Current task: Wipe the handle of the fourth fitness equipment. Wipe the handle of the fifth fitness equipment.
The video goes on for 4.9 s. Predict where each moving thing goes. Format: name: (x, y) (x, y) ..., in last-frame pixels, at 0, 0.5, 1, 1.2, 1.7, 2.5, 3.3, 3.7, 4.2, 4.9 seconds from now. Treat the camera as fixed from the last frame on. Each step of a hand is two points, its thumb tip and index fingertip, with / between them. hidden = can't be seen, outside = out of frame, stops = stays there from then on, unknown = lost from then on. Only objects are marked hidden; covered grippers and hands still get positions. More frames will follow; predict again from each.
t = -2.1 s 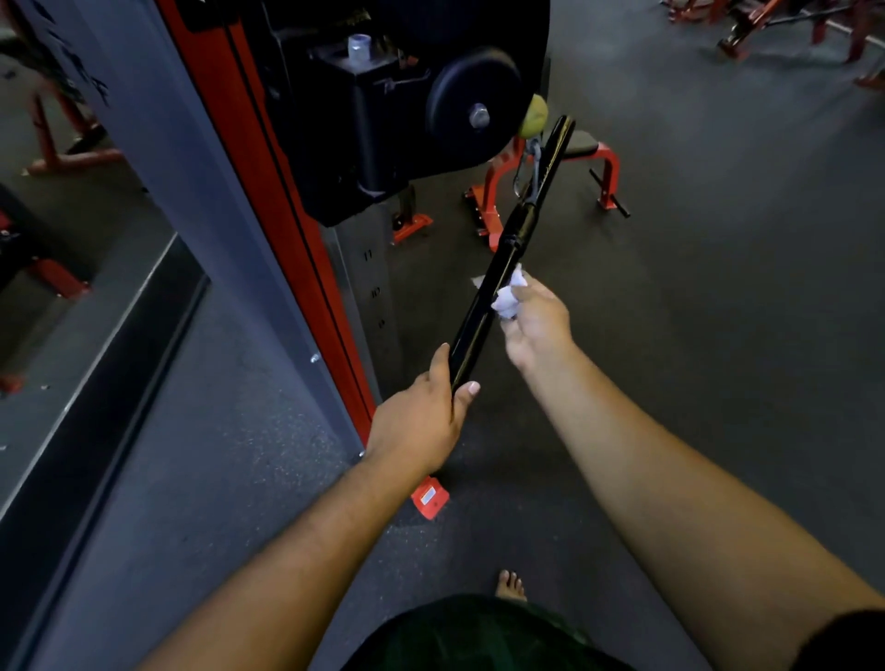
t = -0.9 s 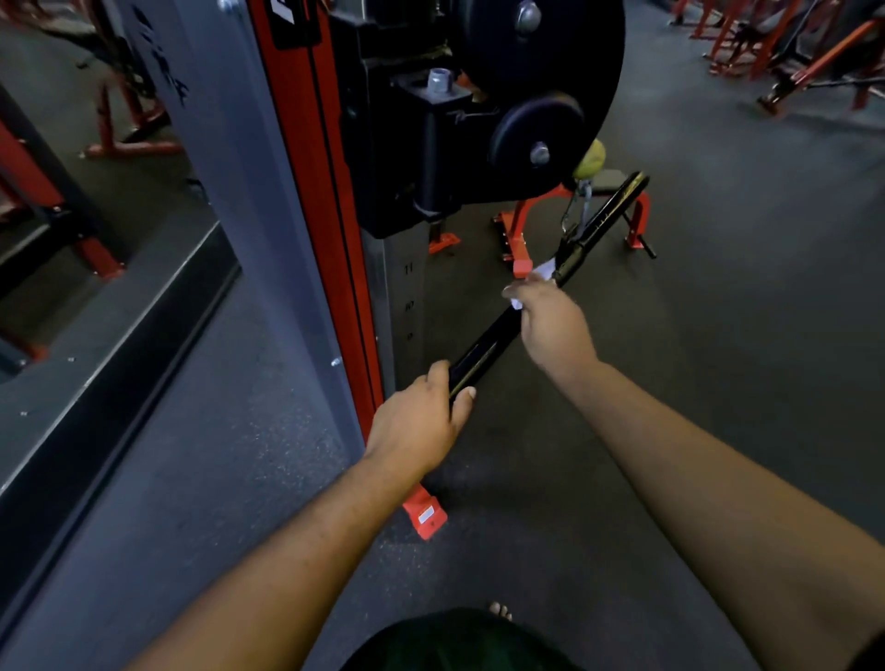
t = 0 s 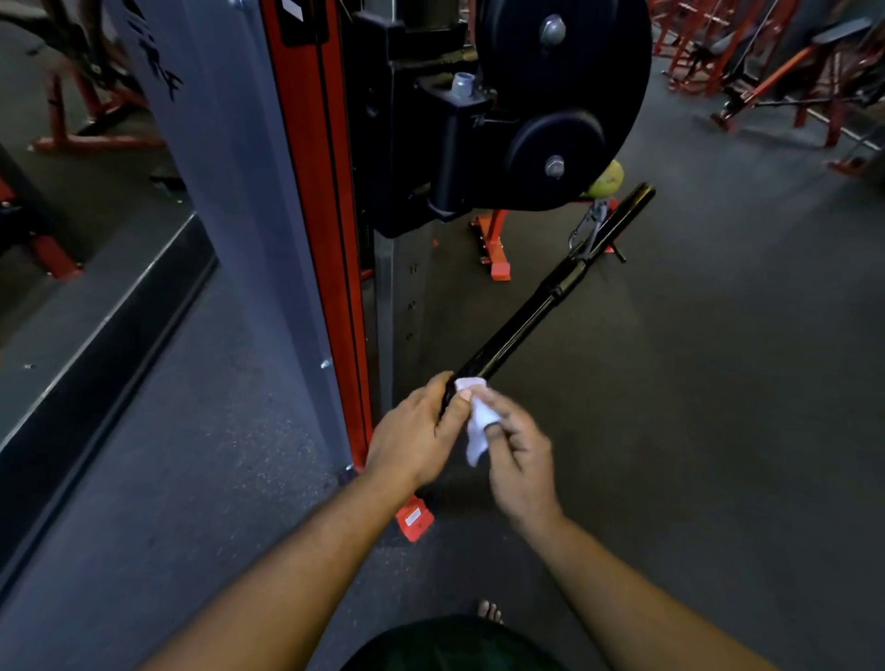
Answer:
white cleaning wipe: (477, 415) (473, 426) (582, 450) (637, 450) (741, 406) (784, 293) (720, 216) (665, 187) (600, 177) (571, 176)
black straight cable bar: (564, 278) (556, 278) (592, 274) stops
left hand: (471, 388)/(452, 366) (462, 389)/(460, 381) (574, 458)/(545, 428) (625, 440)/(619, 436) (737, 383)/(722, 403) (776, 298)/(775, 292) (704, 219)/(699, 225) (660, 173)/(662, 178) (604, 171)/(584, 177) (568, 176)/(566, 177)
right hand: (491, 419)/(480, 385) (483, 435)/(471, 404) (590, 437)/(588, 434) (640, 431)/(642, 429) (774, 399)/(765, 405) (801, 281)/(802, 290) (728, 192)/(730, 198) (683, 158)/(659, 189) (600, 163)/(596, 171) (577, 169)/(571, 175)

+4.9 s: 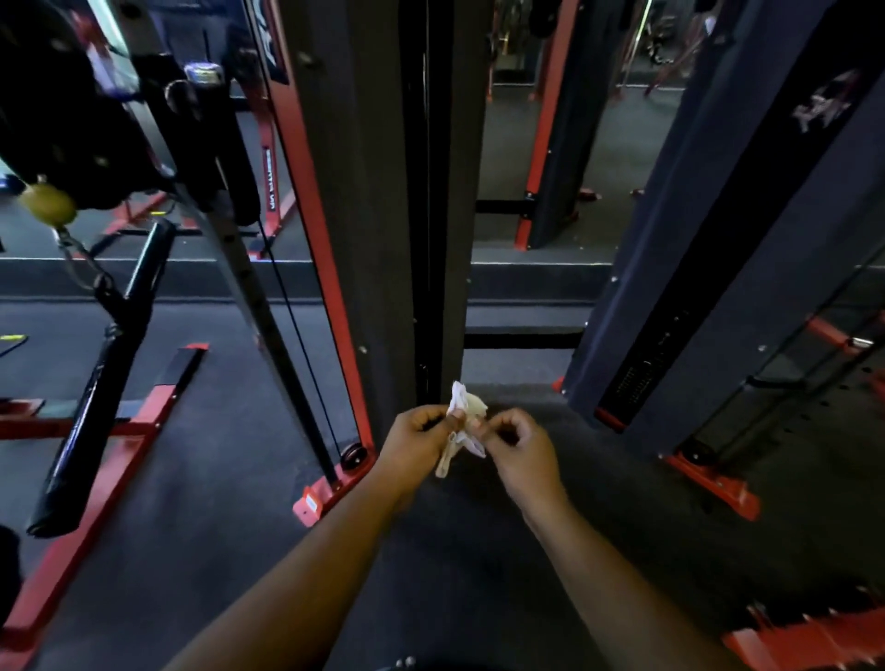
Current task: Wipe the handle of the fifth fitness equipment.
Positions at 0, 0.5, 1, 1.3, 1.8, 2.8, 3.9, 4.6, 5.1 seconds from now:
white cleaning wipe: (463, 422) (428, 390) (416, 383) (410, 396) (387, 304) (338, 335) (263, 272) (277, 183) (248, 175)
left hand: (459, 414)/(470, 420) (398, 369)/(410, 372) (387, 360)/(398, 369) (374, 369)/(387, 374) (330, 329)/(348, 313) (324, 316)/(323, 313) (206, 263)/(240, 254) (171, 192)/(163, 166) (110, 140)/(91, 75)
right hand: (473, 422)/(482, 429) (463, 385)/(451, 386) (443, 356)/(430, 364) (424, 377)/(416, 389) (426, 293)/(415, 281) (416, 364)/(390, 333) (300, 245)/(281, 248) (290, 173)/(286, 160) (251, 206)/(247, 163)

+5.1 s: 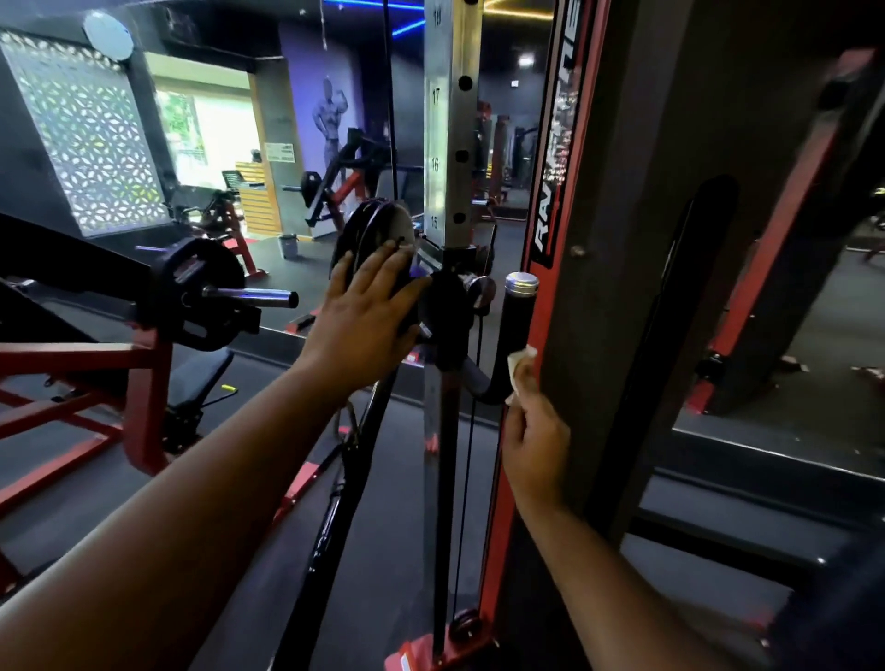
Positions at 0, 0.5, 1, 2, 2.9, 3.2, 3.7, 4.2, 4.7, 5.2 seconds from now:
white cleaning wipe: (520, 369) (525, 323) (455, 353) (472, 368) (475, 389) (511, 302) (503, 321) (489, 307) (514, 330) (528, 384)
left hand: (416, 326)/(422, 273) (399, 297)/(404, 251) (402, 293)/(402, 258) (396, 293)/(397, 261) (401, 295)/(401, 263) (405, 296)/(405, 268) (403, 294)/(404, 265) (416, 296)/(413, 261) stops
right hand: (513, 400)/(523, 359) (544, 362)/(529, 320) (464, 386)/(455, 347) (460, 411)/(469, 405) (504, 434)/(475, 402) (547, 334)/(517, 294) (528, 364)/(500, 333) (510, 348)/(487, 320) (530, 372)/(508, 338) (542, 410)/(549, 369)

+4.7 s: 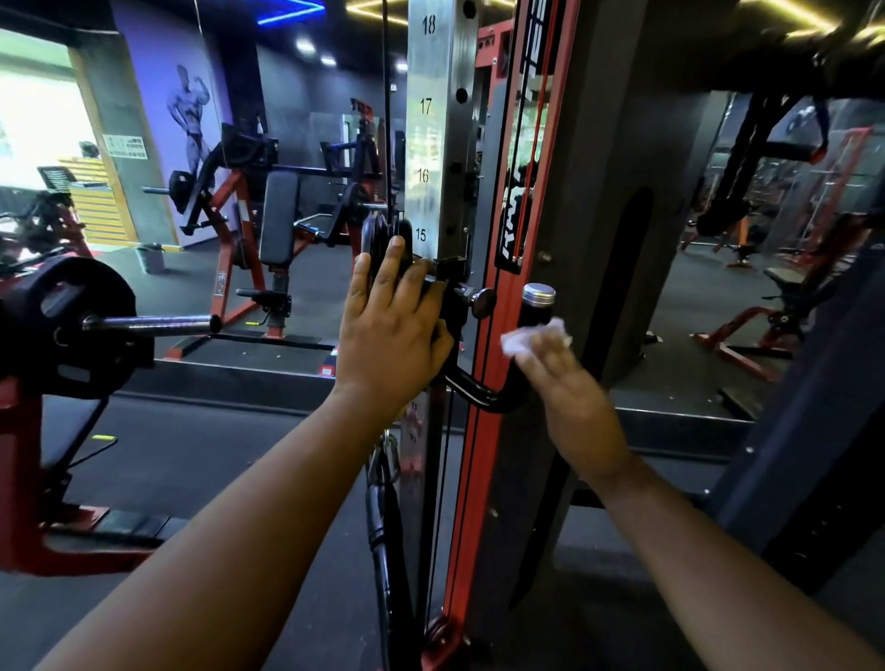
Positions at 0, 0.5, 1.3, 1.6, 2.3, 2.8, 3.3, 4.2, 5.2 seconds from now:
white cleaning wipe: (532, 339) (547, 389) (512, 309) (497, 400) (541, 390) (508, 321) (499, 387) (469, 426) (508, 335)
left hand: (438, 314)/(431, 279) (441, 314)/(433, 282) (446, 314)/(435, 278) (440, 315)/(432, 284) (443, 314)/(434, 283) (440, 313)/(430, 286) (435, 314)/(424, 288) (423, 315)/(416, 292) (416, 317)/(413, 287)
right hand: (551, 378)/(531, 348) (564, 412)/(566, 373) (537, 347)/(513, 320) (518, 443)/(483, 420) (548, 399)/(544, 372) (546, 303)/(504, 321) (515, 365)/(490, 384) (487, 441)/(476, 430) (523, 359)/(509, 336)

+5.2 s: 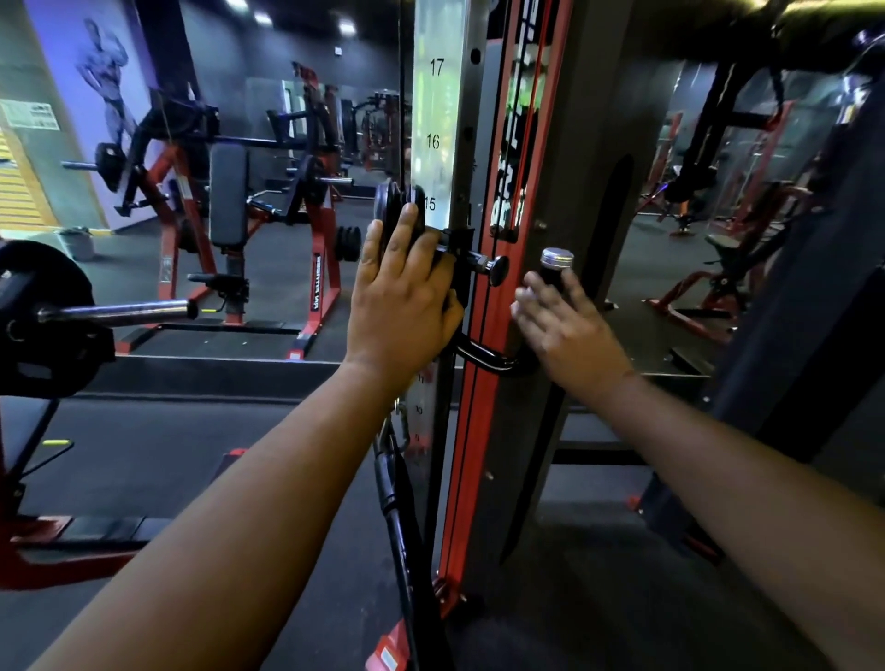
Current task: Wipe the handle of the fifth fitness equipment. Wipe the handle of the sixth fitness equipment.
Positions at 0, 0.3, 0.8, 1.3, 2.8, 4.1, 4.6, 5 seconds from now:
white cleaning wipe: (526, 300) (489, 355) (477, 342) (476, 338) (824, 560) outside outside outside
left hand: (447, 285)/(440, 255) (449, 285)/(442, 253) (451, 283)/(444, 256) (446, 283)/(440, 251) (787, 561)/(781, 501) outside outside outside
right hand: (542, 322)/(526, 301) (510, 372)/(492, 355) (477, 373)/(469, 360) (464, 386)/(462, 376) (842, 561)/(816, 541) outside outside outside

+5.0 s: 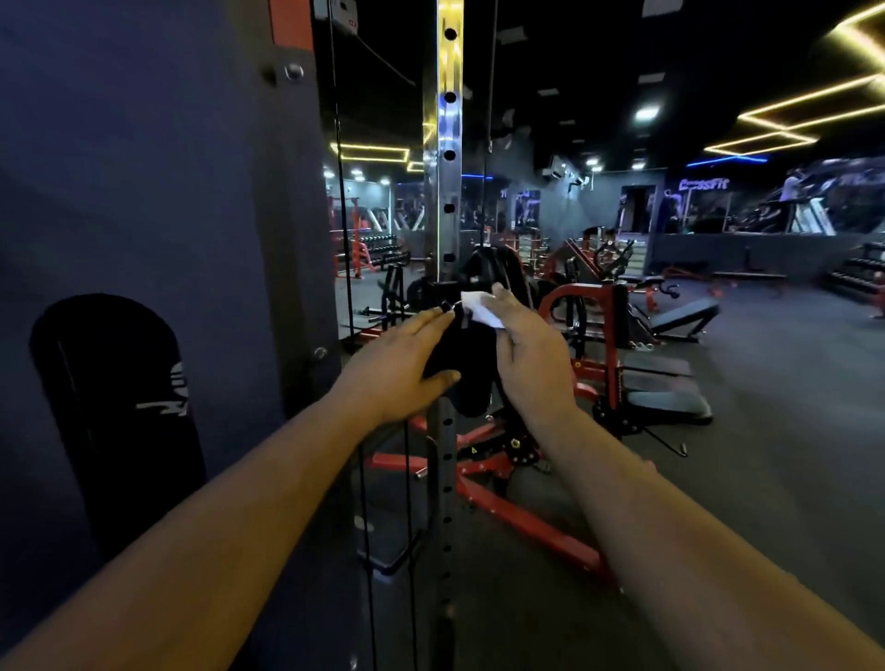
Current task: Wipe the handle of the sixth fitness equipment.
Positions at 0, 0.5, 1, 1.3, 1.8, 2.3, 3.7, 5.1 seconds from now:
white cleaning wipe: (483, 309) (470, 411) (493, 398) (494, 315) (507, 343) (489, 392) (456, 371) (455, 339)
left hand: (457, 373)/(450, 305) (457, 357)/(458, 284) (467, 342)/(478, 283) (466, 343)/(477, 283) (481, 325)/(486, 280) (484, 339)/(485, 284) (414, 378)/(435, 336) (463, 417)/(473, 372)
right hand: (506, 328)/(489, 295) (484, 436)/(463, 416) (496, 435)/(493, 392) (499, 343)/(500, 307) (514, 361)/(512, 332) (500, 403)/(483, 393) (441, 400)/(441, 372) (489, 358)/(465, 337)

